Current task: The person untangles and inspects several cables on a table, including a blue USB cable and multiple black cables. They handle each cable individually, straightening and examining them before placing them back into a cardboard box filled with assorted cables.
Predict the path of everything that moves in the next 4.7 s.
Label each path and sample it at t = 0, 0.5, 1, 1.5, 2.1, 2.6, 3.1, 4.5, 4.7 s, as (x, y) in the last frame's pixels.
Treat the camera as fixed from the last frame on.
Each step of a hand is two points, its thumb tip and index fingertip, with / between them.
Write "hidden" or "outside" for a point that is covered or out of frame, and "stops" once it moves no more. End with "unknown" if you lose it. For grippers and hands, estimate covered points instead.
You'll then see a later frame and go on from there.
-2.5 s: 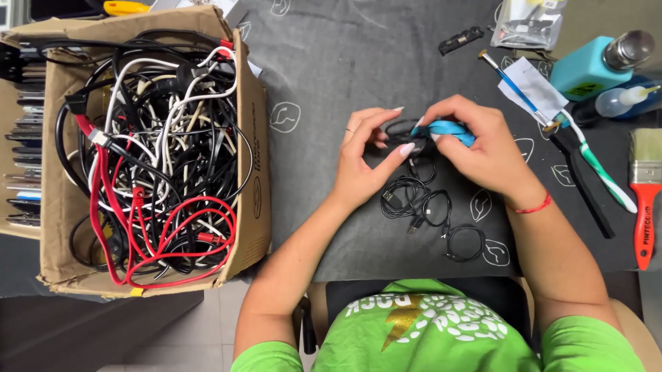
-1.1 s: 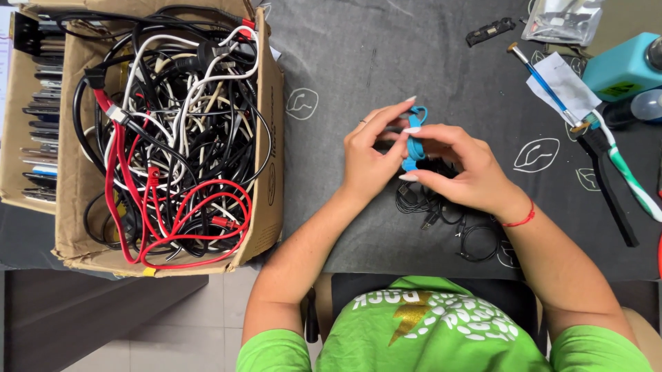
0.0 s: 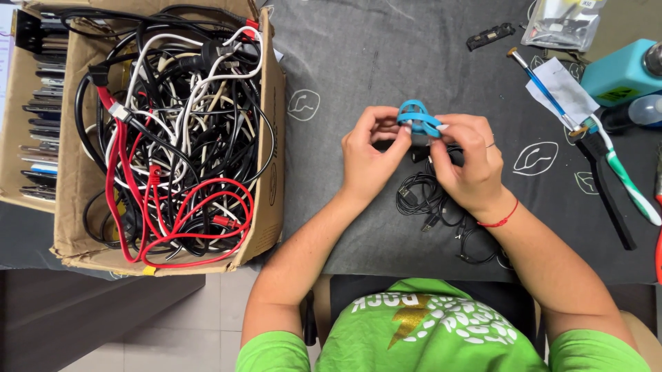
flat blue cable: (419, 120) (445, 120) (430, 130) (437, 138) (439, 142) (398, 149) (395, 166) (426, 80) (448, 86)
left hand: (407, 128)/(401, 113) (430, 143)/(421, 126) (382, 110)/(397, 123) (375, 105)/(391, 122) (373, 107)/(382, 131) (349, 88)/(362, 103) (387, 109)/(398, 122) (406, 126)/(382, 96) (411, 130)/(377, 73)
right hand: (435, 131)/(440, 129) (450, 113)/(464, 110) (476, 104)/(470, 107) (509, 87)/(489, 96) (542, 69)/(506, 92) (461, 121)/(434, 90) (412, 172)/(407, 165) (470, 120)/(465, 123) (520, 116)/(507, 113)

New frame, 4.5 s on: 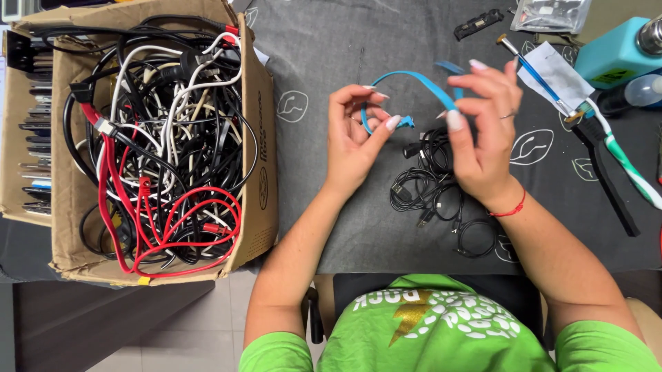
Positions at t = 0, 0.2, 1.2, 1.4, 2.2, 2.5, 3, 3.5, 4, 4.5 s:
flat blue cable: (412, 74) (434, 80) (418, 65) (417, 72) (457, 131) (439, 132) (458, 144) (446, 135) (450, 137) (452, 145)
left hand: (395, 122)/(369, 94) (401, 126)/(363, 70) (406, 134)/(414, 120) (431, 161)/(426, 129) (461, 210)/(449, 184) (460, 196)/(438, 200) (423, 140)/(401, 180) (426, 148)/(448, 162) (432, 158)/(463, 153) (435, 167)/(458, 154)
right hand: (457, 114)/(453, 117) (506, 107)/(495, 104) (454, 106)/(445, 119) (447, 108)/(437, 120) (513, 93)/(494, 109) (493, 86)/(463, 115) (519, 98)/(481, 99) (479, 101)/(472, 68) (492, 81)/(473, 84) (477, 81)/(465, 93)

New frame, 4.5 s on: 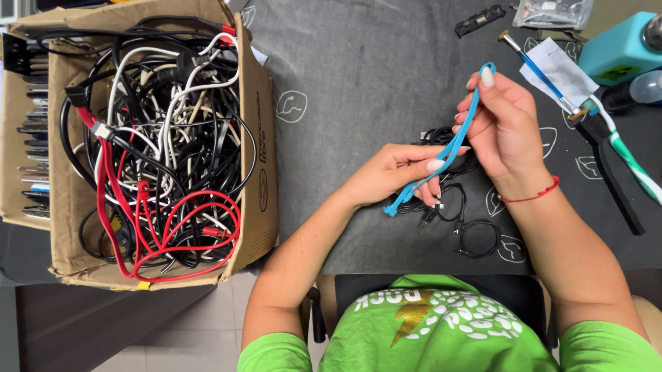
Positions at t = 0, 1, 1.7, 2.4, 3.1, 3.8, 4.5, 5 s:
flat blue cable: (455, 142) (439, 132) (429, 134) (458, 89) (149, 215) (154, 174) stops
black USB cable with frayed end: (447, 151) (447, 151) (447, 151) (447, 151) (447, 151) (447, 151) (507, 119) (471, 115)
left hand: (438, 164)/(462, 152) (428, 158)/(444, 170) (398, 126)/(398, 176) (414, 132)/(406, 158) (375, 78)/(392, 101) (461, 145)/(447, 130) (454, 162)/(448, 124) (446, 137)/(436, 98)
right hand: (481, 76)/(469, 89) (476, 72)/(458, 83) (472, 74)/(483, 84) (432, 101)/(415, 108) (148, 188)/(114, 193) (547, 86)/(511, 97) (490, 119)/(497, 107) (466, 140)/(475, 106)

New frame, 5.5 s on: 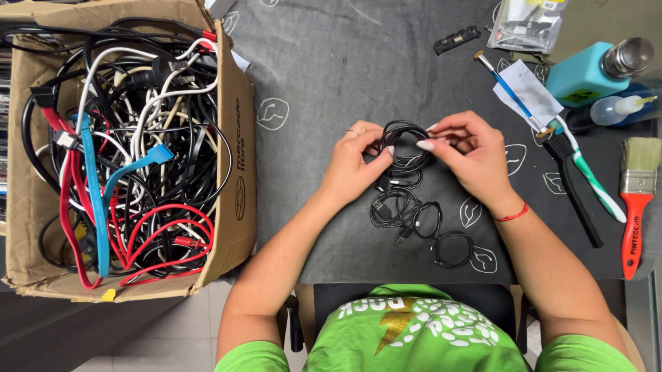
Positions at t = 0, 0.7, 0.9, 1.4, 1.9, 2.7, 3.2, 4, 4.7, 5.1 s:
black USB cable with frayed end: (404, 145) (414, 153) (418, 155) (418, 156) (407, 150) (410, 161) (408, 165) (402, 162) (407, 153) (425, 132)
left hand: (391, 150)/(391, 140) (398, 160)/(401, 157) (405, 160)/(413, 158) (401, 163)/(416, 164) (385, 145)/(396, 153) (394, 164)/(404, 159) (401, 166)/(400, 157) (405, 162)/(394, 162) (401, 155)/(387, 133) (385, 135)/(380, 126)
right hand: (424, 141)/(434, 126) (441, 124)/(447, 122) (446, 127)/(452, 123) (449, 133)/(454, 127) (434, 144)/(438, 136) (429, 163)/(435, 140) (423, 168)/(425, 139) (421, 148)/(426, 134) (426, 148)/(437, 142) (468, 116)/(493, 112)

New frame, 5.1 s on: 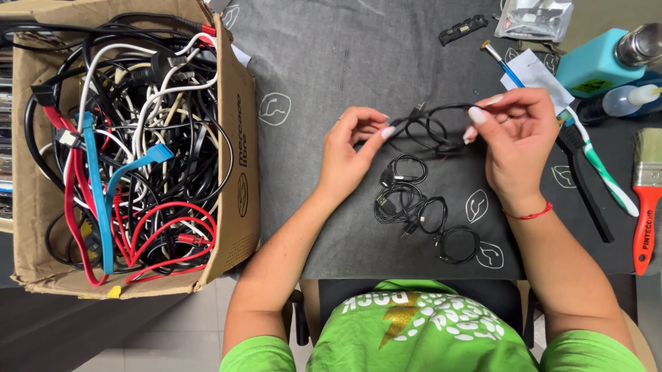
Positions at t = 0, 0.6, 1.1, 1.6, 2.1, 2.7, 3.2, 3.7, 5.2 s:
black USB cable with frayed end: (429, 128) (432, 106) (456, 117) (417, 117) (412, 163) (525, 178) (548, 203) (521, 126) (502, 140)
left hand: (388, 131)/(383, 122) (353, 133)/(368, 117) (346, 123)/(312, 76) (429, 195)/(427, 146) (431, 214)/(442, 202) (418, 178)/(411, 178) (426, 172)/(419, 168) (387, 111)/(386, 139) (379, 108)/(374, 136)
right hand: (474, 111)/(500, 107) (512, 88)/(540, 96) (596, 75)/(610, 78) (415, 175)/(402, 173) (430, 201)/(427, 199) unknown

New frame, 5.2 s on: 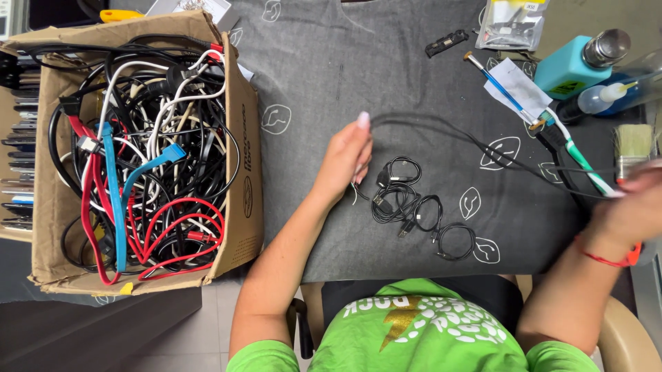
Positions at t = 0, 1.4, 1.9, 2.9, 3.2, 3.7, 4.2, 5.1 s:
black USB cable with frayed end: (486, 148) (440, 145) (432, 135) (438, 125) (452, 146) (367, 173) (415, 160) (417, 139)
left hand: (368, 120)/(364, 147) (354, 118)/(362, 143) (380, 142)/(390, 158) (361, 128)/(376, 147) (387, 160)/(408, 137) (408, 193)/(404, 196) (410, 186)/(421, 186) (405, 176)/(410, 186)
right hand: outside/(633, 183) (542, 122)/(544, 136) (424, 187)/(450, 115) (497, 127)/(516, 157) (486, 137)/(513, 168) (380, 133)/(358, 163) (456, 71)/(444, 118) (452, 88)/(451, 43)

